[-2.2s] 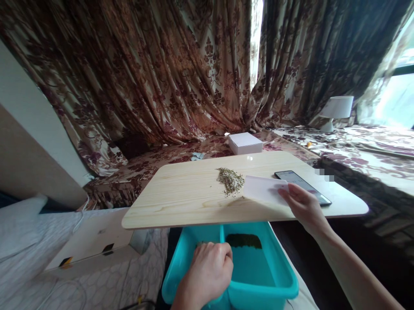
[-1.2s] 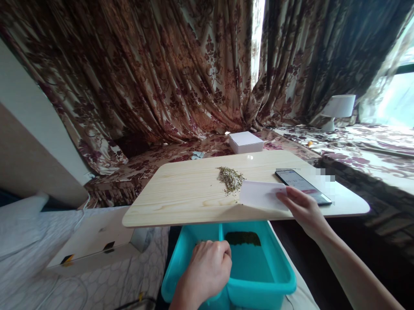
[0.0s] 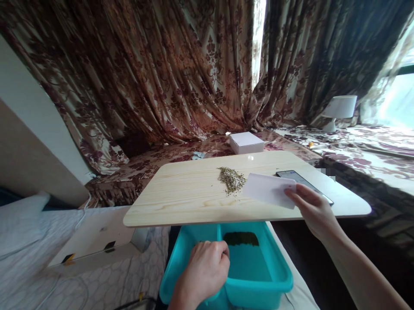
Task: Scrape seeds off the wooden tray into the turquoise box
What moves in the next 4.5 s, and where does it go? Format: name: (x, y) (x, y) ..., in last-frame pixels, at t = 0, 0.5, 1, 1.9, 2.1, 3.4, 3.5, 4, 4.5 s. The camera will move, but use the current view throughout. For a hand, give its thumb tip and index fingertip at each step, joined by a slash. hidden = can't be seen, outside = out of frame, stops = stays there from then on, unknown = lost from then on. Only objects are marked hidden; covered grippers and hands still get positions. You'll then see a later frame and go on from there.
white plastic scraper card: (269, 190) (259, 187) (256, 184) (253, 189) (254, 191) (266, 191) (270, 191) (264, 194) (257, 206)
turquoise two-compartment box: (226, 263) (225, 263) (225, 264) (225, 263) (225, 264) (227, 265) (234, 267) (261, 257) (261, 256)
left hand: (222, 254)/(229, 263) (220, 253)/(227, 262) (221, 254)/(228, 263) (220, 253)/(228, 262) (220, 254)/(228, 262) (222, 254)/(229, 262) (227, 254)/(234, 263) (259, 260)/(258, 262) (258, 263)/(257, 262)
right hand: (284, 190)/(284, 188) (269, 184)/(268, 184) (266, 181)/(265, 181) (264, 188)/(260, 184) (267, 189)/(263, 186) (280, 190)/(278, 187) (283, 189)/(282, 186) (274, 194)/(275, 194) (270, 205)/(270, 207)

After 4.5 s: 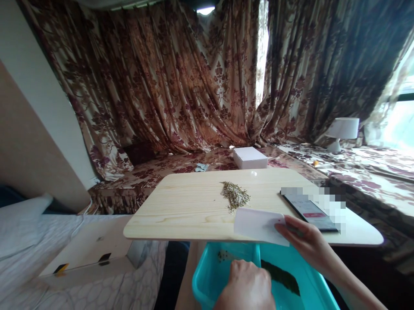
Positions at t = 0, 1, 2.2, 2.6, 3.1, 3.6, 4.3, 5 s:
white plastic scraper card: (261, 226) (257, 224) (248, 219) (263, 211) (251, 203) (249, 205) (256, 214) (253, 212)
turquoise two-compartment box: (265, 284) (265, 287) (264, 287) (258, 286) (224, 289) (221, 291) stops
left hand: (261, 291)/(261, 291) (263, 295)/(262, 295) (262, 296)/(262, 297) (253, 290)/(254, 294) (218, 279)/(225, 289) (216, 278)/(222, 288) stops
right hand: (274, 227)/(274, 228) (271, 225)/(274, 227) (261, 220)/(262, 225) (277, 215)/(278, 216) (260, 205)/(258, 202) (259, 205)/(257, 206) (268, 216)/(266, 215) (264, 212)/(263, 210)

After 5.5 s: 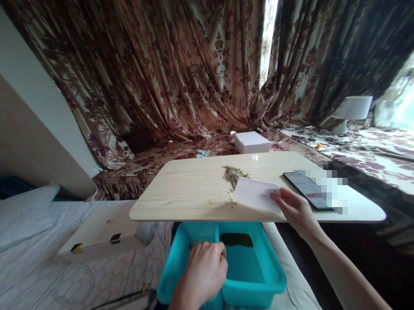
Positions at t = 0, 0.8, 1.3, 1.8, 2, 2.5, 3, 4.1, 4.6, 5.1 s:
turquoise two-compartment box: (223, 264) (220, 260) (222, 260) (222, 260) (222, 259) (221, 254) (221, 253) (219, 259) stops
right hand: (270, 194)/(266, 192) (267, 197)/(262, 197) (270, 186)/(266, 187) (267, 190)/(261, 190) (269, 188)/(263, 189) (271, 186)/(266, 184) (271, 187)/(266, 183) (261, 189)/(260, 185) (261, 190)/(261, 185) (265, 189)/(264, 183)

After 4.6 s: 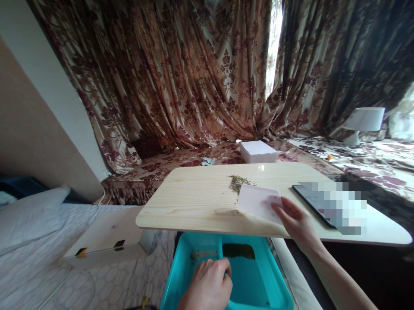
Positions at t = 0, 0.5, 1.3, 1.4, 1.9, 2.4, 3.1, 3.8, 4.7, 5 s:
white plastic scraper card: (260, 202) (263, 201) (262, 202) (263, 204) (258, 204) (253, 201) (252, 200) (247, 212) (258, 193) (256, 194)
turquoise two-compartment box: (226, 276) (226, 277) (226, 276) (225, 276) (225, 277) (224, 276) (222, 275) (215, 275) (251, 279) (251, 278)
left hand: (222, 274)/(230, 280) (223, 274)/(231, 281) (222, 275)/(231, 282) (221, 275)/(230, 282) (222, 275)/(230, 281) (221, 275)/(230, 282) (217, 272)/(225, 277) (210, 269)/(218, 275) (248, 272)/(250, 282) (247, 273)/(250, 284)
right hand: (270, 203)/(270, 198) (274, 202)/(273, 196) (273, 202)/(272, 197) (274, 203)/(273, 199) (270, 203)/(270, 199) (264, 200)/(261, 197) (263, 200)/(261, 198) (260, 209)/(256, 205) (267, 192)/(264, 188) (265, 192)/(262, 189)

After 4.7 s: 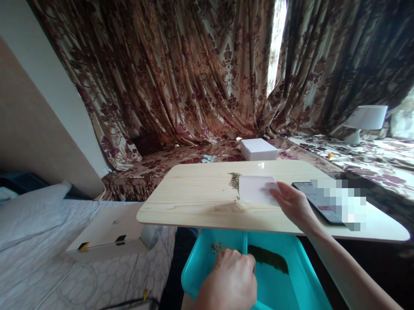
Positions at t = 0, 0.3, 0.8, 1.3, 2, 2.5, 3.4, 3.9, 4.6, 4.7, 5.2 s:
white plastic scraper card: (259, 190) (256, 191) (252, 191) (257, 195) (252, 197) (250, 199) (272, 198) (282, 193) (258, 197) (258, 196) (256, 201)
turquoise two-compartment box: (251, 273) (250, 272) (250, 273) (250, 272) (249, 272) (223, 271) (228, 272) (243, 274) (231, 267) (229, 266) (226, 267)
left hand: (247, 267)/(249, 276) (247, 267)/(249, 278) (245, 268)/(249, 278) (246, 266)/(250, 277) (244, 267)/(247, 277) (216, 261)/(223, 272) (222, 261)/(228, 272) (238, 264)/(243, 276) (226, 259)/(233, 270) (223, 258)/(231, 269) (220, 259)/(228, 268)
right hand: (267, 188)/(265, 185) (265, 189)/(262, 186) (262, 189)/(259, 186) (266, 193)/(265, 190) (261, 194)/(260, 192) (260, 196)/(257, 195) (284, 198)/(283, 194) (296, 194)/(294, 189) (269, 195)/(267, 192) (268, 194)/(266, 192) (267, 198)/(263, 198)

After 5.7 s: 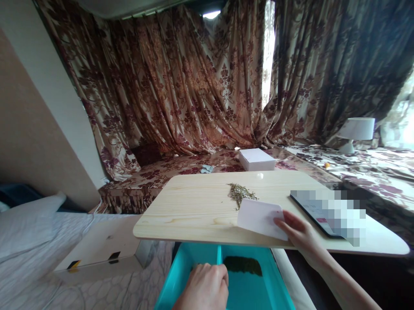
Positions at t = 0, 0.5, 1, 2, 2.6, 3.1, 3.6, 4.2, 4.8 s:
white plastic scraper card: (261, 219) (256, 213) (249, 221) (280, 209) (274, 210) (271, 211) (278, 228) (280, 207) (267, 210)
turquoise two-compartment box: (225, 283) (222, 285) (219, 281) (264, 290) (263, 291) (240, 289) (241, 290) (275, 288) (274, 288)
left hand: (218, 278)/(227, 289) (214, 278)/(224, 289) (212, 277)/(221, 287) (261, 292)/(262, 298) (259, 294)/(261, 299) (234, 280)/(241, 293) (234, 280)/(241, 293) (271, 293)/(271, 295) (276, 298)/(275, 296)
right hand: (274, 217)/(271, 215) (268, 212)/(267, 211) (261, 219)/(256, 216) (292, 211)/(292, 207) (285, 210)/(285, 207) (282, 212)/(281, 209) (293, 227)/(289, 223) (291, 208)/(292, 205) (278, 211)/(279, 209)

